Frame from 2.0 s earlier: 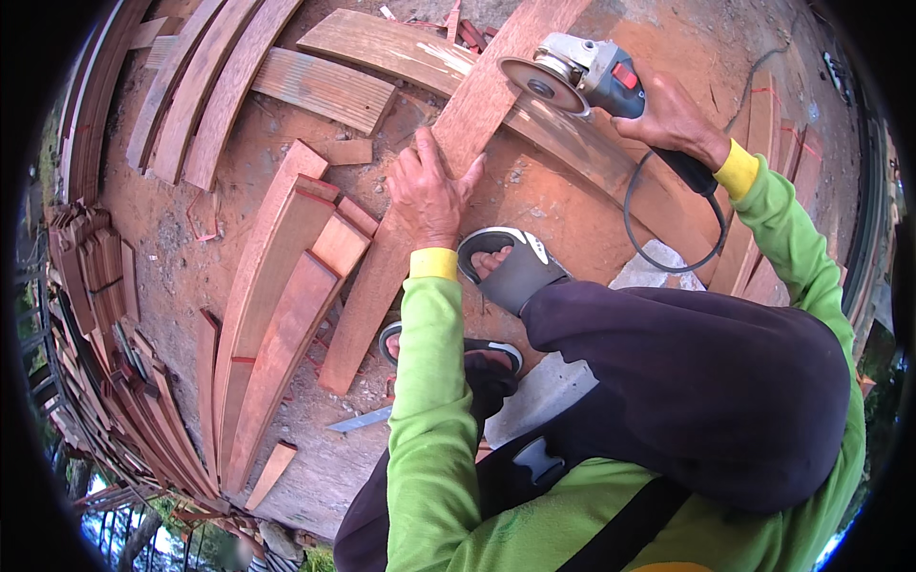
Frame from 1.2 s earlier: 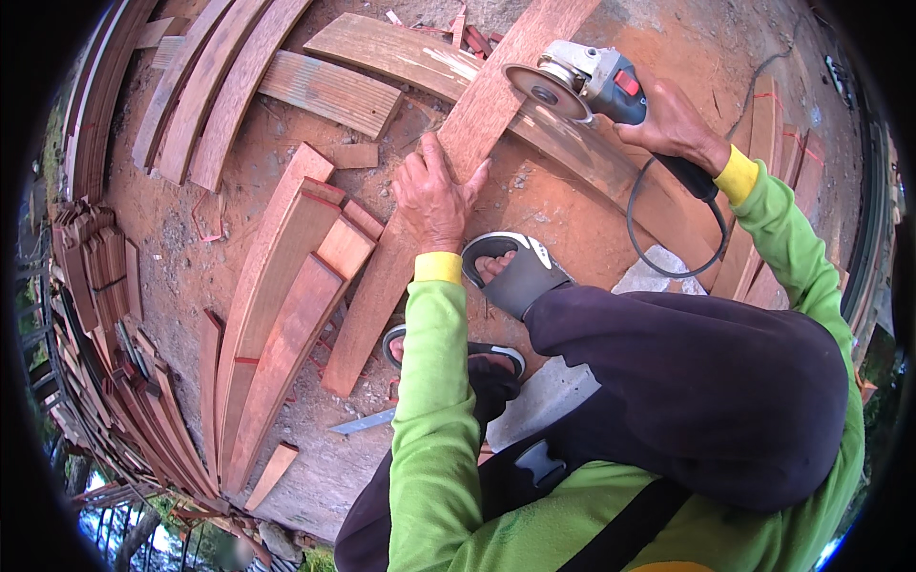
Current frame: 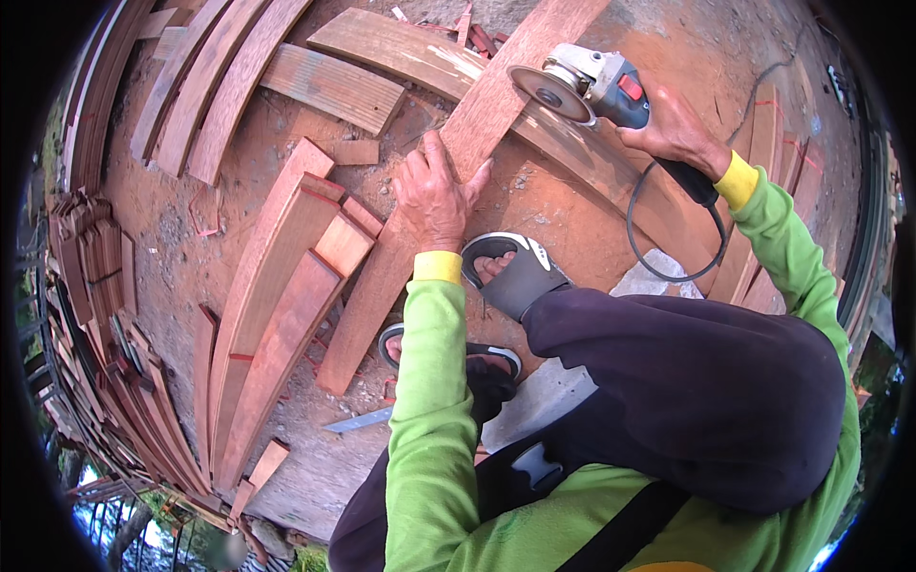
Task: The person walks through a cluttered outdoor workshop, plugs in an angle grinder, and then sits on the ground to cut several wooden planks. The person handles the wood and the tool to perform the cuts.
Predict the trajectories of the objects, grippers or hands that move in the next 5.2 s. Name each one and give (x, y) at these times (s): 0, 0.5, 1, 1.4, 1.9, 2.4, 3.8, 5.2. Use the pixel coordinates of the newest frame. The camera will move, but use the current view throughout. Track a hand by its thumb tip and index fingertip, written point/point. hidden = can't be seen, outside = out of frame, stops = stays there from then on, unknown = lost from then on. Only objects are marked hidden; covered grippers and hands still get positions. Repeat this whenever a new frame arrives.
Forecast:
angle grinder: (617, 97) (616, 97) (615, 96) (613, 94) (612, 92) (612, 91) (606, 86) (602, 80)
reddish wooden plank: (431, 187) (430, 187) (429, 190) (429, 191) (430, 193) (428, 195) (427, 195) (422, 204)
right hand: (625, 128)/(632, 82) (626, 127)/(629, 82) (625, 125)/(628, 82) (625, 124)/(623, 75) (621, 122)/(620, 76) (609, 121)/(621, 76) (604, 118)/(612, 72) (608, 110)/(616, 72)

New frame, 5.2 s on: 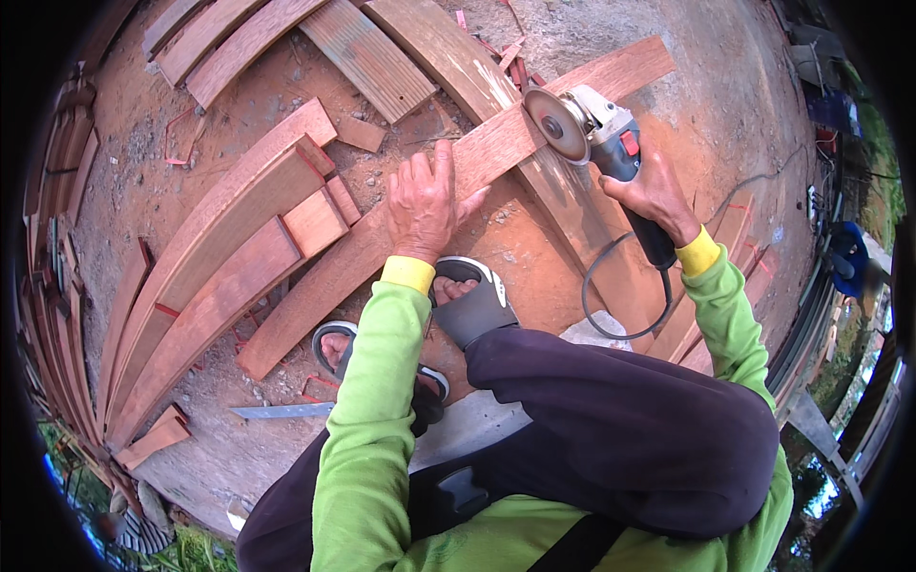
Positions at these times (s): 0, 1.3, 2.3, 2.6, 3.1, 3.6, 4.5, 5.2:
angle grinder: (611, 149) (609, 143) (604, 136) (598, 126) (633, 111) (671, 145) (686, 146) (688, 153)
reddish wooden plank: (404, 207) (405, 208) (403, 207) (405, 205) (393, 219) (384, 232) (286, 7) outside
left hand: (480, 191)/(445, 144) (480, 191)/(444, 143) (479, 192)/(445, 143) (477, 191)/(444, 145) (443, 212)/(415, 157) (415, 247)/(396, 183) outside (193, 116)/(179, 115)
right hand: (607, 177)/(625, 145) (601, 170)/(626, 143) (602, 163)/(617, 132) (597, 155)/(611, 123) (620, 128)/(640, 108) (661, 146)/(669, 137) (675, 147)/(681, 144) (678, 155)/(683, 155)

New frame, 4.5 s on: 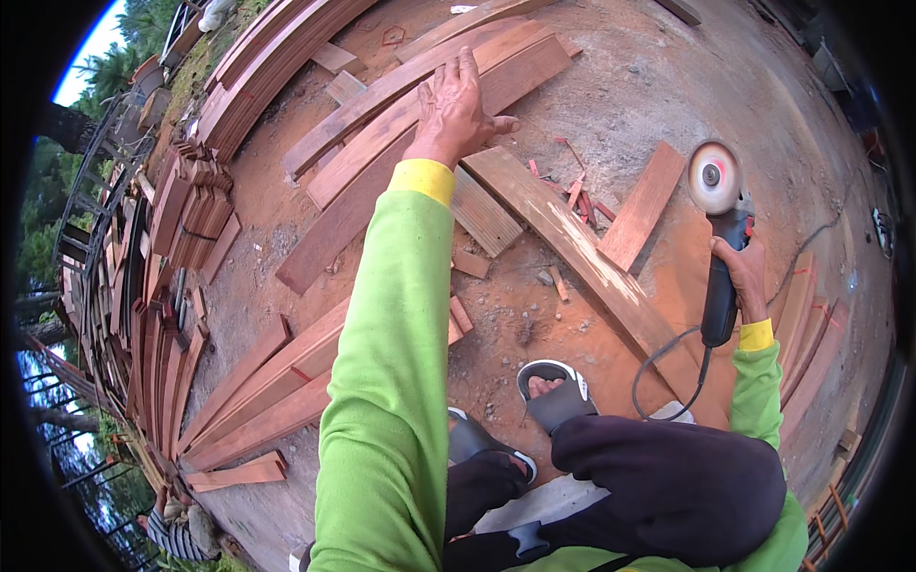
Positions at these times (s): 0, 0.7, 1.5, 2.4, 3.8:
angle grinder: (727, 235) (732, 240) (735, 246) (716, 233) (697, 220)
reddish wooden plank: (408, 153) (445, 123) (434, 125) stops
short wooden offcut: (641, 206) (641, 206) (647, 206) (294, 389) outside
left hand: (502, 123)/(469, 63) (343, 229)/(328, 224) (640, 263)/(616, 209) (328, 439)/(294, 436) (385, 495)/(360, 502)
right hand: (717, 239)/(725, 234) (722, 245)/(730, 243) (725, 247)/(732, 245) (702, 233)/(709, 223) (684, 223)/(693, 212)

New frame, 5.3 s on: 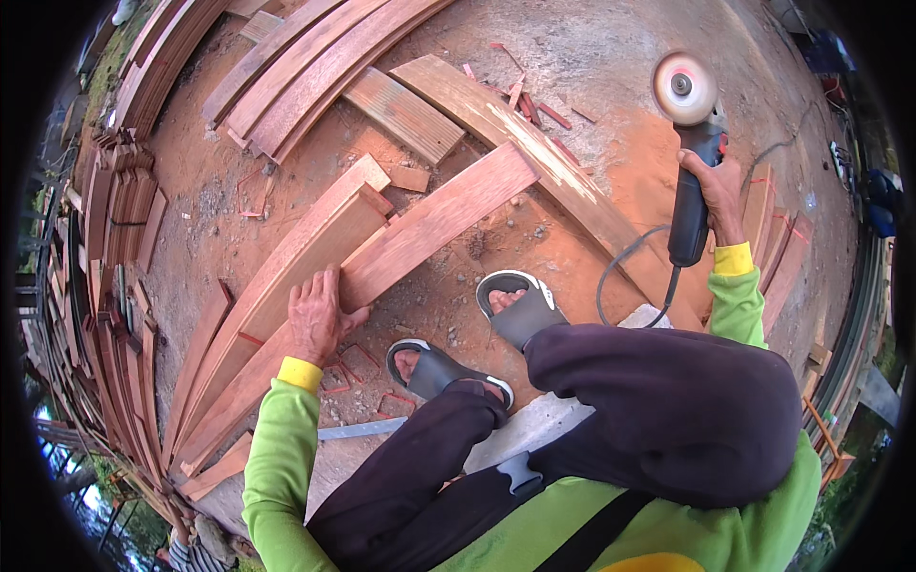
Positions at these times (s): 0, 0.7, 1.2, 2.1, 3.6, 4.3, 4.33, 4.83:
angle grinder: (697, 152) (699, 162) (703, 160) (696, 157) (672, 165) (645, 169) (640, 170) (630, 162)
long reddish plank with pale streaks: (372, 267) (414, 214) (420, 218) (470, 227) (488, 212) (497, 206) stops
left hand: (364, 311)/(334, 268) (283, 376)/(255, 342) (286, 374)/(260, 342) (473, 264)/(444, 222) (499, 235)/(470, 191) (658, 268)/(639, 223) (652, 269)/(634, 223) (640, 261)/(619, 214)
right hand: (681, 152)/(689, 155) (686, 157)/(691, 159) (689, 158)/(692, 159) (681, 158)/(687, 162) (659, 167)/(667, 162) (655, 184)/(651, 175) (663, 190)/(653, 182) (653, 187)/(642, 175)

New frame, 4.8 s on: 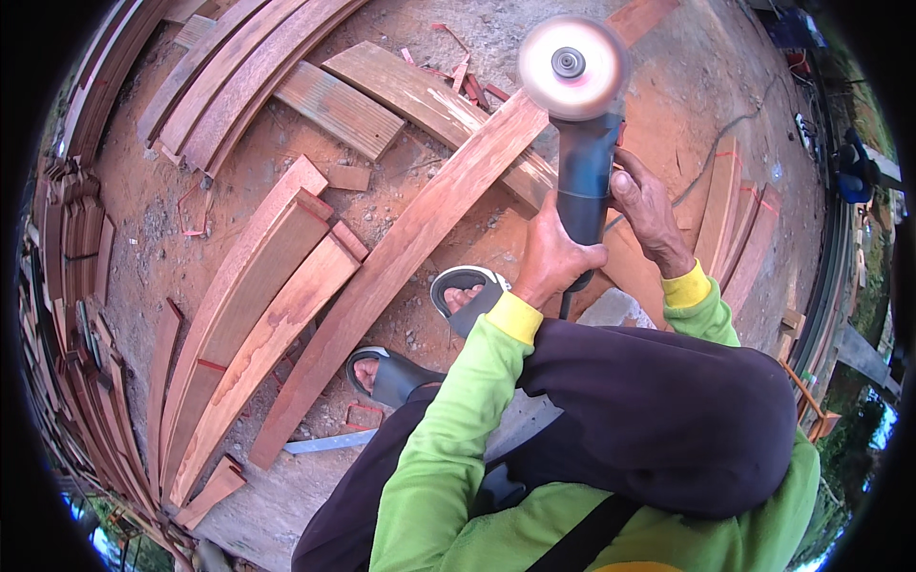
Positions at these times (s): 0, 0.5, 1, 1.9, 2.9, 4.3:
angle grinder: (585, 143) (576, 122) (583, 120) (598, 148) (600, 167) (597, 176)
left hand: (602, 248)/(576, 200) (609, 220)/(579, 173) (617, 213)/(588, 169) (455, 223)/(426, 173) stops
right hand: (614, 170)/(599, 156) (563, 135)/(559, 127) (566, 127)/(566, 113) (587, 176)/(598, 144) (596, 193)/(602, 150) (596, 200)/(603, 154)

